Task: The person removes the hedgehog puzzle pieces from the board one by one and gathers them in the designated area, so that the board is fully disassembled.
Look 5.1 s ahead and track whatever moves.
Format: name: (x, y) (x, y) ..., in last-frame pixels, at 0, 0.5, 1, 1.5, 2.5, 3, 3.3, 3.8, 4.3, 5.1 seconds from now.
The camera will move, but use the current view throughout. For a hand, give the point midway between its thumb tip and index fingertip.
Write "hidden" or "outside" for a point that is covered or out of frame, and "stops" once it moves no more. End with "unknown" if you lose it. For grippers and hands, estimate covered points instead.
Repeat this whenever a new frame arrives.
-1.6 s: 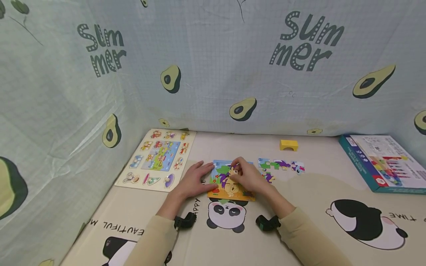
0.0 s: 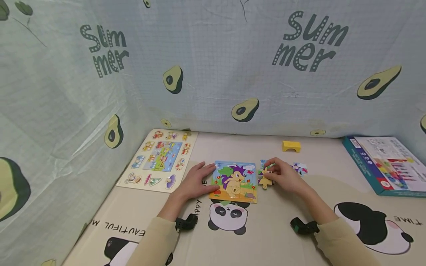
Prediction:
tan hedgehog face center puzzle piece: (266, 179) (281, 180) (285, 181) stops
right hand: (261, 170) (275, 172) (280, 173) (278, 179) (256, 171) (241, 175) (241, 178) (240, 181) (240, 181) (241, 177)

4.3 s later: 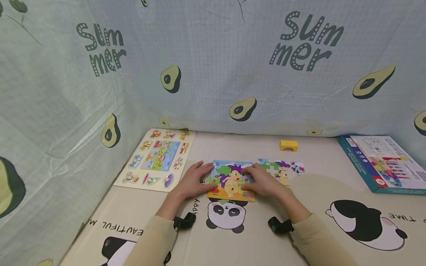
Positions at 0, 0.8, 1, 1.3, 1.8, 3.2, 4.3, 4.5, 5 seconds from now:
blue puzzle piece with red flower: (246, 180) (244, 178) (244, 178) (244, 177) (247, 175) (288, 175) (299, 180) stops
right hand: (238, 180) (239, 176) (238, 176) (239, 175) (244, 173) (286, 172) (294, 179) stops

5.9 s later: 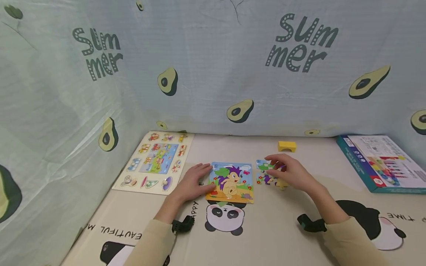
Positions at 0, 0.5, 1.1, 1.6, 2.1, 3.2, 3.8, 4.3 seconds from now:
orange corner puzzle piece with red apple: (214, 194) (214, 194) (214, 194) (214, 191) (214, 190) (215, 190) (232, 184) (249, 186)
left hand: (211, 177) (212, 182) (211, 186) stops
right hand: (263, 166) (240, 171) (218, 178) (214, 185) (214, 188) (214, 181) (232, 173) (248, 177)

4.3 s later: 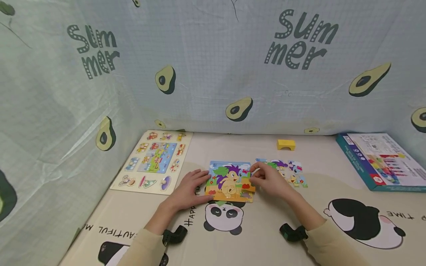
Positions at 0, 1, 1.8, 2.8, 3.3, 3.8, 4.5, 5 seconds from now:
orange corner puzzle piece with red apple: (248, 185) (263, 195) stops
right hand: (247, 176) (260, 187) (256, 195) (232, 180) (224, 185) (225, 190) stops

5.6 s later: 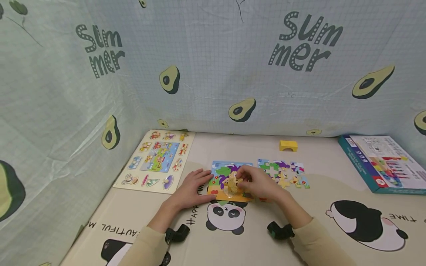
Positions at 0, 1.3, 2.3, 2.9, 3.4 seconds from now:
orange hedgehog belly puzzle piece: (235, 185) (286, 194) (286, 195) stops
right hand: (235, 182) (285, 191) (284, 196) (280, 190) (264, 185)

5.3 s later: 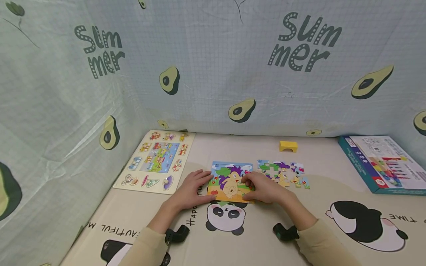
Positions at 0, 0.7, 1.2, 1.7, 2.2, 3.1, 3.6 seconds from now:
orange and green corner puzzle piece: (246, 194) (245, 191) (245, 191) (245, 191) (252, 186) (285, 182) (299, 186)
right hand: (239, 191) (239, 188) (239, 187) (239, 187) (246, 182) (279, 178) (291, 182)

